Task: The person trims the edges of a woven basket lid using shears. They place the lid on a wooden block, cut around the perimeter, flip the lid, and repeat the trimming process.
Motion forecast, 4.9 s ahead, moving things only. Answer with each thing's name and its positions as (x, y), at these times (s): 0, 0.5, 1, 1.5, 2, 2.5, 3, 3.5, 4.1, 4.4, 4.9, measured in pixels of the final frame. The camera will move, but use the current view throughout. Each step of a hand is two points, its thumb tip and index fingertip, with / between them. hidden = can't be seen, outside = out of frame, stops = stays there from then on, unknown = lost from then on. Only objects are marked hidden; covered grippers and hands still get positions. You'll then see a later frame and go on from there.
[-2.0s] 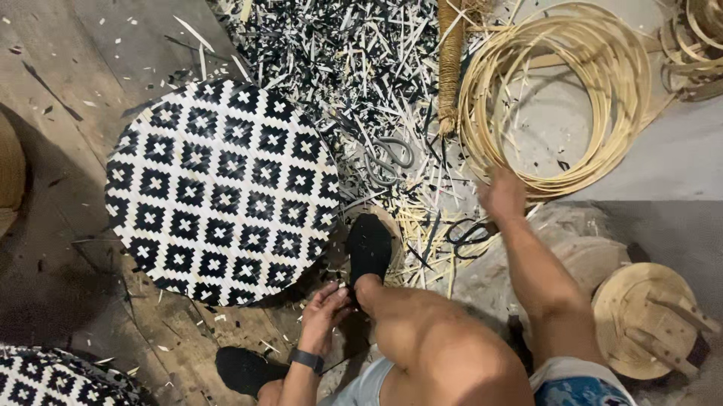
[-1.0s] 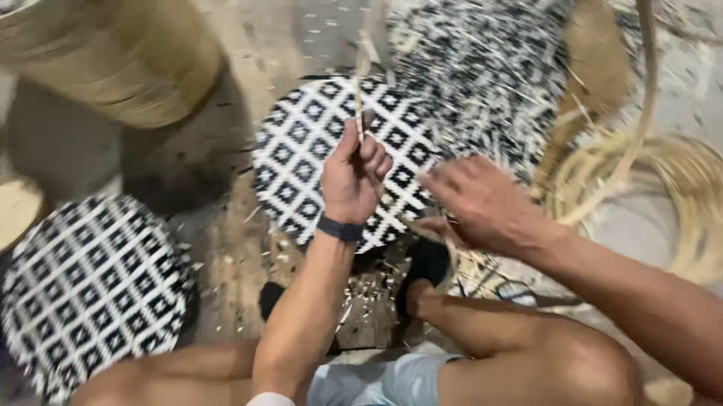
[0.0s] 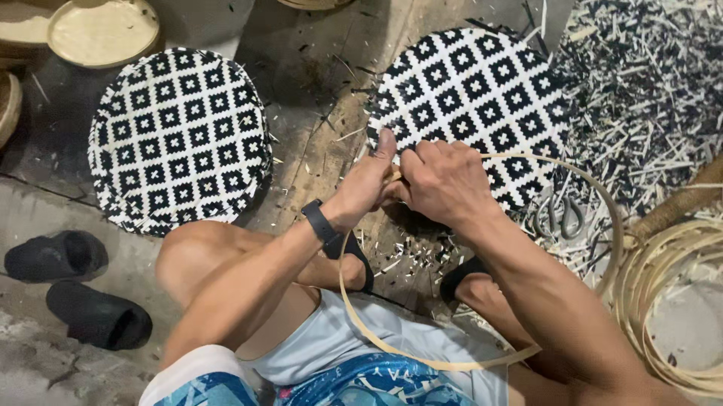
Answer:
thin bamboo hoop: (480, 259) (494, 240) (503, 108) (545, 273) (537, 285) (521, 246) outside (581, 31) (555, 115) (541, 176) (540, 88)
left hand: (385, 132)/(377, 188) (401, 137)/(393, 169) (337, 83)/(349, 116) (463, 147)/(469, 172) (430, 160)/(426, 195) (417, 129)/(414, 161) outside outside/(392, 26) (384, 25)/(376, 67) (410, 50)/(404, 86) (376, 43)/(388, 65)
right hand: (386, 183)/(422, 172) (484, 119)/(525, 152) (680, 115)/(644, 116) (522, 145)/(581, 145) (442, 174)/(494, 171) (502, 139)/(541, 108) outside outside outside outside (700, 126)/(704, 105)

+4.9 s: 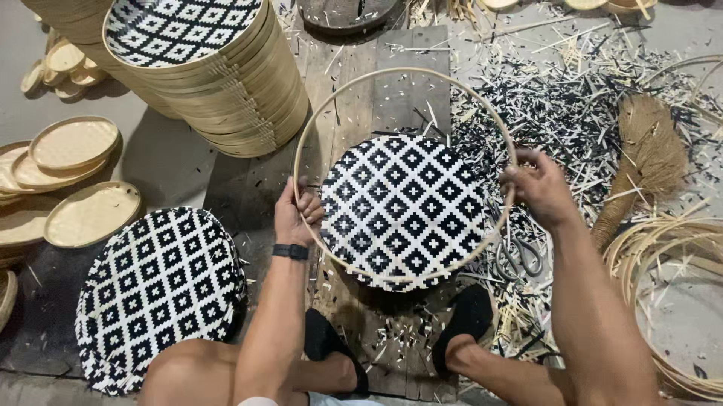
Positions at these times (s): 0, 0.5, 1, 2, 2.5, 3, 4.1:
thin bamboo hoop: (404, 174) (406, 217) (405, 211) (406, 207) (406, 226) stops
left hand: (292, 176)/(303, 187) (331, 211)/(326, 207) (332, 212)/(327, 208) (333, 216)/(329, 209) (333, 228)/(330, 223) (334, 221)/(336, 225) (332, 224)/(327, 227)
right hand: (508, 167)/(508, 155) (479, 224)/(482, 208) (475, 220)/(482, 212) (478, 218)/(482, 211) (476, 233)/(483, 232) stops

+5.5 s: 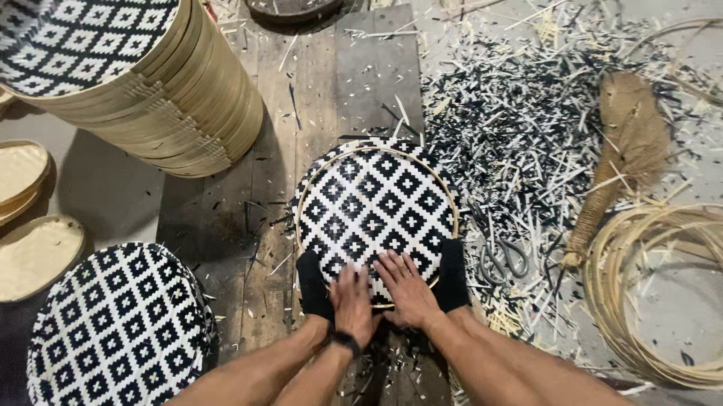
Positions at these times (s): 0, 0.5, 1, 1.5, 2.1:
left hand: (378, 315)/(358, 270) (368, 314)/(368, 305) (373, 299)/(361, 304) (359, 156)/(358, 158) (359, 158)/(359, 158)
right hand: (387, 317)/(379, 263) (405, 305)/(401, 297) (396, 303)/(420, 300) (353, 308)/(343, 274) (345, 293)/(343, 272)

